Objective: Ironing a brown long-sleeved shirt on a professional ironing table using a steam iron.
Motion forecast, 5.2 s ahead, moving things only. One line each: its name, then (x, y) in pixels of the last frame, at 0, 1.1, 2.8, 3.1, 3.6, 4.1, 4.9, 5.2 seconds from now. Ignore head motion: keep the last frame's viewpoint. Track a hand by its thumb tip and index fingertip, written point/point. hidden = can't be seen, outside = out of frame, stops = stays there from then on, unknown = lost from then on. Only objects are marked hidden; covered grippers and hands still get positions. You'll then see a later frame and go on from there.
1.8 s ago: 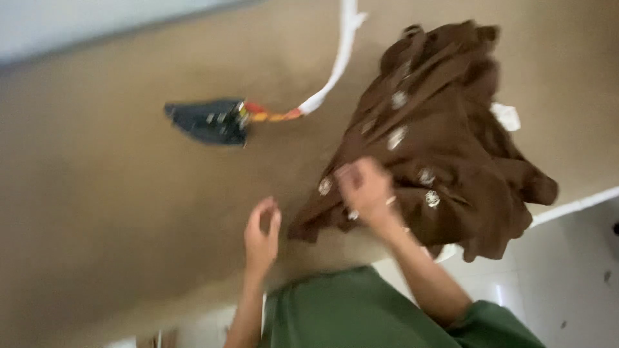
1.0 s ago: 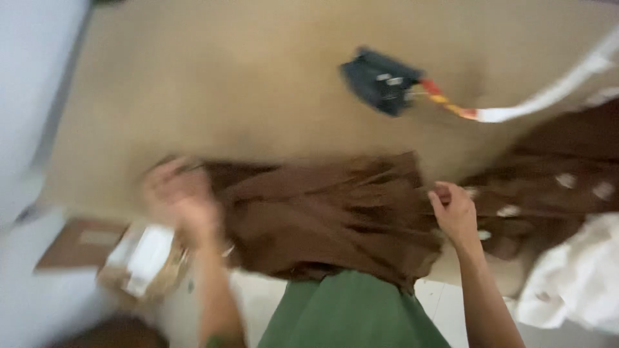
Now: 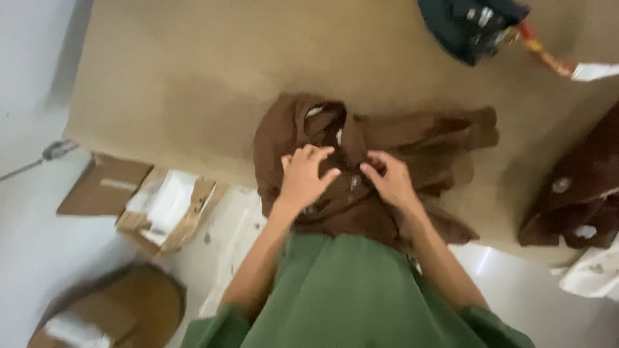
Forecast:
brown embroidered long-sleeved shirt: (348, 179) (322, 178) (331, 73) (323, 120) (318, 139) (321, 163) (237, 266) (120, 308)
left hand: (337, 173)/(332, 151) (230, 126)/(232, 140) unknown
right hand: (361, 168)/(366, 154) (319, 209)/(325, 222) (479, 84)/(481, 101) (361, 141)/(392, 113) (472, 184)/(473, 181) (413, 185)/(429, 158) (320, 230)/(310, 213) (384, 272)/(372, 256)

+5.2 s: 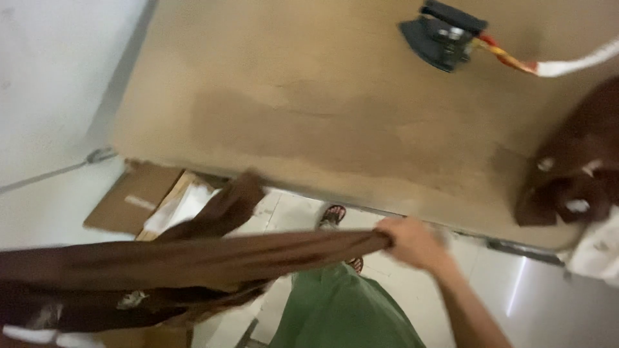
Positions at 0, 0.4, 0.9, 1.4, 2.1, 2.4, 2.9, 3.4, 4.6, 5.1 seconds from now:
brown embroidered long-sleeved shirt: (145, 276) (243, 163) (264, 157) (258, 163) (269, 140) (268, 145) (261, 140) (277, 130) (273, 136) (273, 136)
black steam iron: (442, 36) (442, 36) (442, 36) (442, 36) (442, 36) (442, 36) (442, 36) (442, 36) (478, 55) (500, 153)
left hand: (230, 195)/(218, 210) (214, 76)/(192, 84) (225, 89)/(214, 98) (212, 89)/(211, 106) (244, 57)/(236, 71) (289, 75)/(278, 69) (361, 121)/(350, 97) (484, 148)/(478, 119) (487, 140)/(484, 116) (519, 106)/(507, 119)
right hand: (388, 248)/(376, 234) (444, 179)/(460, 149) (473, 154)/(479, 172) (471, 149)/(490, 159) (492, 137)/(517, 137) (499, 142)/(503, 153) (498, 135)/(503, 143) (495, 136)/(509, 140) (476, 44)/(484, 57) (474, 145)/(491, 149)

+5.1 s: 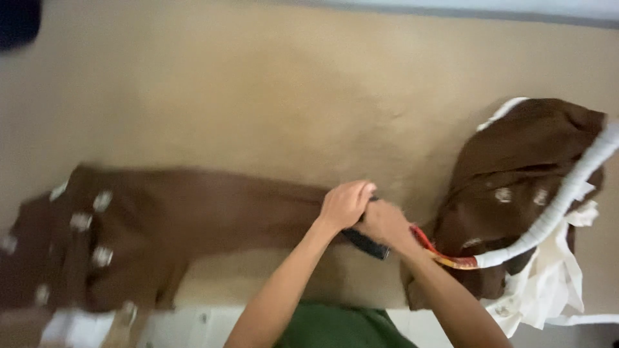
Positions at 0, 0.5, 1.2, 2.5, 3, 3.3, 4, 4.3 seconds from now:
brown embroidered long-sleeved shirt: (140, 232) (140, 232) (140, 232) (140, 232) (139, 240) (147, 243) (138, 235) (138, 235)
black steam iron: (369, 230) (370, 231) (295, 245) (181, 211) (130, 192) (128, 188) (201, 232) (319, 217)
left hand: (371, 188)/(368, 197) (359, 190)/(370, 186) (207, 258)/(204, 243) (93, 174)/(96, 171) (91, 173)/(98, 183) (89, 177)/(99, 179) (144, 176)/(133, 153) (25, 217)/(9, 213)
right hand: (347, 221)/(366, 220) (345, 222)/(362, 218) (263, 260)/(284, 235) (156, 213)/(188, 209) (88, 195)/(134, 179) (81, 194)/(127, 175) (162, 230)/(198, 228) (303, 193)/(328, 218)

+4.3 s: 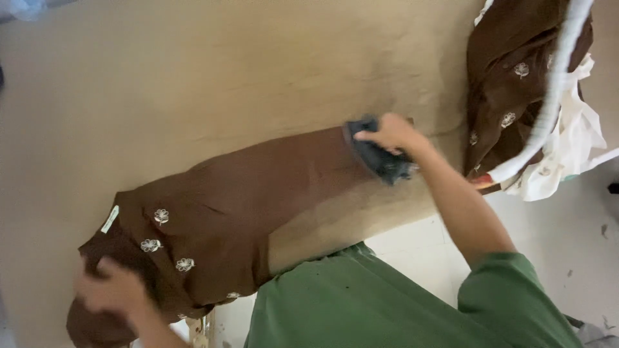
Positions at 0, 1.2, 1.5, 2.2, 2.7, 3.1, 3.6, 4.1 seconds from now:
brown embroidered long-sleeved shirt: (203, 237) (302, 216) (320, 229) (489, 216) (408, 186) (396, 186) (387, 194) (395, 197)
black steam iron: (377, 150) (369, 71) stops
left hand: (102, 258)/(83, 262) (353, 234)/(361, 230) (385, 281)/(362, 255) (177, 312)/(192, 297) (153, 296)/(132, 296) (137, 304)/(124, 303) (171, 286)/(154, 294) (150, 281)/(145, 295)
right hand: (352, 135)/(386, 147) (366, 206)/(376, 204) (405, 200)/(400, 208) unknown

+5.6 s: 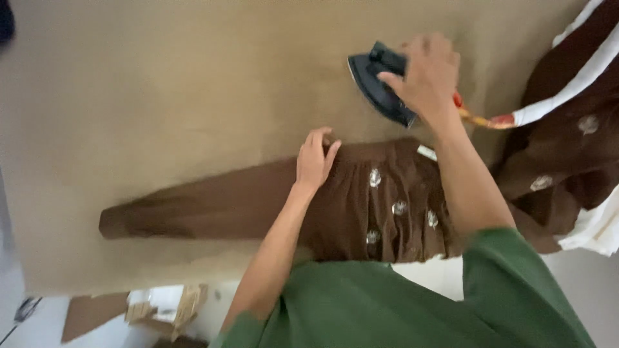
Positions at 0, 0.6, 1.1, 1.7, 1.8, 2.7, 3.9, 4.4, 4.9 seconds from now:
brown embroidered long-sleeved shirt: (382, 203) (382, 203) (383, 202) (369, 216) (366, 211) (374, 212) stops
black steam iron: (387, 82) (352, 149) (298, 230) (186, 245) (162, 246) (99, 228) (257, 227) (305, 161) (304, 86)
left hand: (336, 144)/(328, 135) (133, 235)/(111, 241) (121, 214)/(120, 217) (125, 243)/(112, 212) (120, 246)/(110, 213) (37, 202)/(61, 195) (183, 213)/(182, 194) (279, 112)/(286, 119) (272, 71)/(265, 62)
right hand: (380, 73)/(410, 67) (324, 141)/(361, 141) (267, 237)/(296, 215) (149, 263)/(175, 236) (125, 264)/(155, 236) (68, 234)/(79, 233) (222, 234)/(252, 226) (271, 158)/(290, 148) (278, 99)/(288, 71)

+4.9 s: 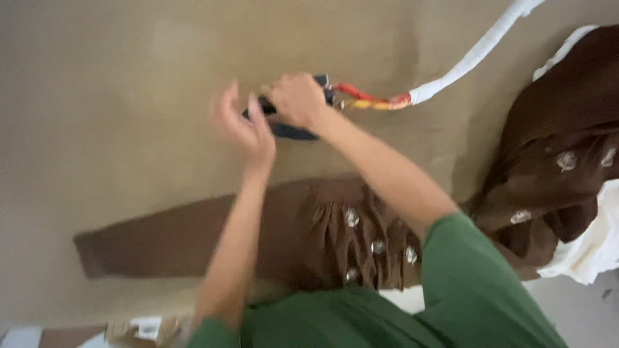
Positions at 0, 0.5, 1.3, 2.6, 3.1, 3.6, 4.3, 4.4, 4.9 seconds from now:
brown embroidered long-sleeved shirt: (358, 237) (369, 248) outside (265, 230) (262, 233) (268, 237) (264, 245) (266, 238) (258, 229)
left hand: (251, 104)/(244, 93) (301, 199)/(298, 193) outside (62, 266)/(33, 267) (136, 310)/(138, 306) (144, 309)/(139, 300) (232, 201)/(234, 185) (238, 196)/(240, 181) (227, 161)/(225, 155)
right hand: (260, 123)/(270, 95) (472, 240)/(493, 219) (511, 293)/(511, 281) (532, 194)/(565, 204) (382, 265)/(386, 266) (408, 277)/(422, 281) (282, 187)/(279, 170) (275, 183)/(266, 165) (277, 151)/(279, 148)

